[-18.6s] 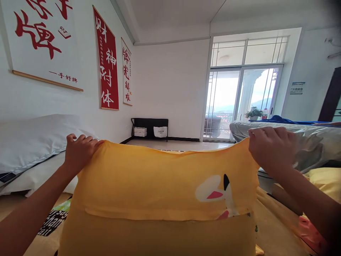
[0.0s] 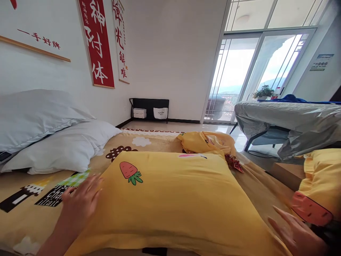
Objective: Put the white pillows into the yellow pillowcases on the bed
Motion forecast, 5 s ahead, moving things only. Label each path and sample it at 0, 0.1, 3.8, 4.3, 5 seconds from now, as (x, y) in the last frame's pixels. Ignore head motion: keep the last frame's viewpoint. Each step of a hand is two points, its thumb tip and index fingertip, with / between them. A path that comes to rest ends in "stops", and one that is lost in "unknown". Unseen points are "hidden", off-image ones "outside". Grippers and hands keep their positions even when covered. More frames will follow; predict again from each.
yellow pillow with carrot print: (173, 199) (173, 200) hidden hidden outside
left hand: (101, 189)/(106, 180) (136, 176)/(140, 167) (186, 187)/(191, 173) (168, 187)/(173, 187) (187, 194)/(188, 190)

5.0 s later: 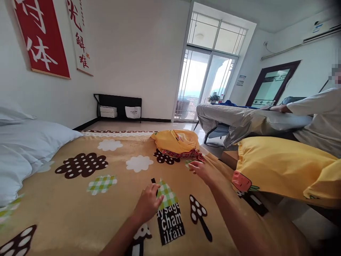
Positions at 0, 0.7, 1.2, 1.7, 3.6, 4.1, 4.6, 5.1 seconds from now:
empty yellow pillowcase: (176, 142) (176, 138) (173, 131) (136, 174) (149, 176) (146, 179) (143, 175) (149, 174)
left hand: (161, 197)/(162, 191) (165, 208)/(165, 197) (161, 202)/(160, 184) (127, 170)/(127, 165) (127, 181)/(126, 179) (107, 179)/(108, 178) (99, 181)/(99, 179) (101, 178)/(104, 168)
right hand: (188, 164)/(188, 167) (182, 143)/(181, 142) (174, 106)/(179, 107) (136, 140)/(137, 131) (137, 202)/(131, 203) (161, 177)/(155, 175) (176, 166)/(175, 164) (175, 161)/(181, 151)

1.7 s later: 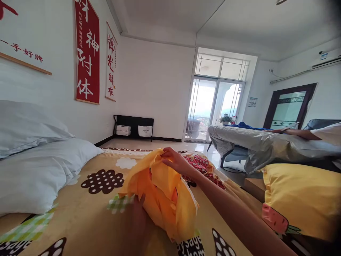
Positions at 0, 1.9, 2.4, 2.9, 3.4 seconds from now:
empty yellow pillowcase: (161, 192) (171, 196) (167, 200) (164, 195) (170, 194)
left hand: (148, 189)/(147, 184) (148, 200)/(147, 198) (130, 196)/(129, 195) (123, 197)/(123, 195) (126, 193)/(128, 184)
right hand: (161, 160)/(161, 152) (158, 225)/(151, 225) (179, 201)/(173, 198) (194, 190)/(192, 187) (193, 183)/(198, 174)

